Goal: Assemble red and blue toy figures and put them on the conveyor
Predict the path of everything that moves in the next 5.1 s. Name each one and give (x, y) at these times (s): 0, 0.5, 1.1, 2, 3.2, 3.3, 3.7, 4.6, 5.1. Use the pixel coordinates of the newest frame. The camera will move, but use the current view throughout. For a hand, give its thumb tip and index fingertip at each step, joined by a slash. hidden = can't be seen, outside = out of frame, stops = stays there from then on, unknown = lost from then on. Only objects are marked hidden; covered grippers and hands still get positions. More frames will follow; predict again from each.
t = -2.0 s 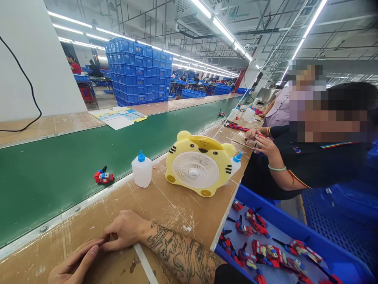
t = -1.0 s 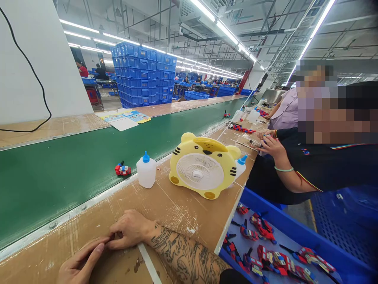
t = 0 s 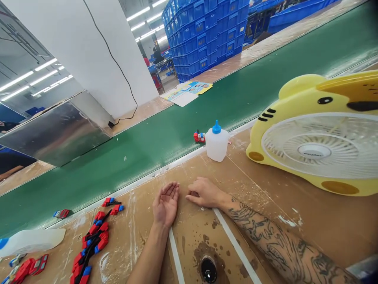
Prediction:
left hand: (163, 187)/(170, 184) (163, 187)/(170, 185) (163, 187)/(171, 186) (163, 187)/(171, 185) (159, 185)/(177, 179) (159, 185)/(177, 180) stops
right hand: (188, 197)/(192, 198) (188, 197)/(193, 198) (187, 197)/(193, 198) (188, 197)/(194, 198) (186, 207)/(195, 205) stops

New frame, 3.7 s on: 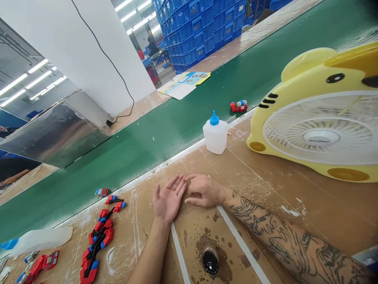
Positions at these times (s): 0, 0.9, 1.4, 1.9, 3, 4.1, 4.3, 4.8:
left hand: (159, 182)/(177, 176) (161, 181)/(177, 176) (162, 181)/(178, 177) (158, 185)/(174, 177) (159, 183)/(181, 178) (163, 185)/(184, 178) (161, 184)/(182, 177) (175, 202)/(174, 205)
right hand: (185, 202)/(195, 200) (185, 202)/(195, 200) (185, 203)/(195, 201) (188, 184)/(188, 185) (191, 182)/(191, 184) (196, 183)/(198, 187) (195, 179)/(198, 183) (190, 181)/(191, 181)

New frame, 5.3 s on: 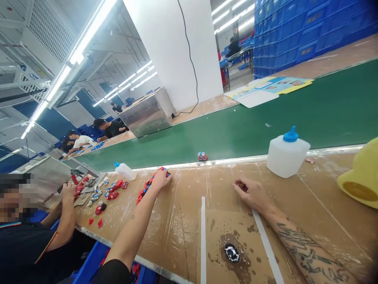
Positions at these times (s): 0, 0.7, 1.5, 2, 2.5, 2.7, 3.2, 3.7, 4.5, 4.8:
red and blue toy arm with black rod: (167, 174) (192, 182) hidden hidden (168, 180) (185, 195) (183, 198) (196, 212) (230, 256) (227, 253)
red, white and blue toy body: (203, 157) (203, 157) (203, 157) (203, 157) (226, 147) (230, 150) (223, 156) (224, 190) (239, 194) (239, 193)
left hand: (171, 176)/(170, 176) (194, 186)/(196, 178) unknown
right hand: (234, 184)/(236, 188) (235, 181)/(236, 186) (235, 184)/(234, 184) (236, 182)/(235, 185) (230, 153)/(226, 147) (235, 150)/(233, 148) (232, 157)/(229, 158) (235, 185)/(233, 183) (243, 194)/(231, 179) (245, 195)/(232, 179)

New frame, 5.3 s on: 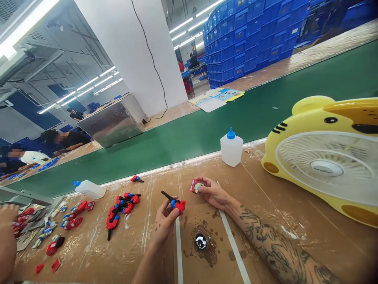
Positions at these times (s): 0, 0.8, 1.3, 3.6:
red and blue toy arm with black rod: (177, 204) (180, 191) (173, 189) (185, 147)
red, white and blue toy body: (196, 187) (188, 195) (171, 199) (189, 150)
left hand: (178, 209)/(176, 198) (185, 197)/(180, 185) (163, 195)/(174, 181) unknown
right hand: (198, 190)/(195, 180) (185, 203)/(185, 191) (207, 175)/(204, 172) (202, 179)/(201, 180)

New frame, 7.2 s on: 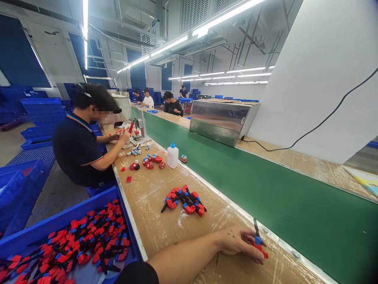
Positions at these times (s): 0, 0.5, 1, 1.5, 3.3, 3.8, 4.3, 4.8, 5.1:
red and blue toy arm with black rod: (259, 243) (260, 243) (265, 244) (264, 243) hidden (264, 239) outside hidden hidden
red, white and blue toy body: (184, 159) (184, 159) (184, 159) (184, 159) (206, 170) outside outside outside hidden

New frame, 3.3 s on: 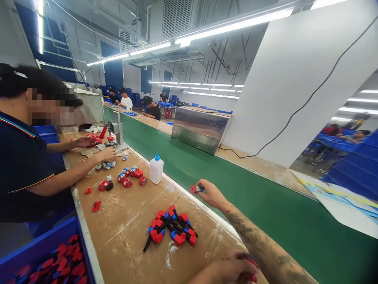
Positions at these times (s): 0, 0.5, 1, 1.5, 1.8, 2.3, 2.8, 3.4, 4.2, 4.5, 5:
red and blue toy arm with black rod: hidden (273, 281) outside hidden hidden hidden outside outside (319, 252) (308, 247) (348, 273)
red, white and blue toy body: (197, 189) outside outside outside hidden hidden hidden outside outside (304, 258) outside
right hand: (200, 193)/(198, 190) outside outside outside outside outside outside outside outside outside outside

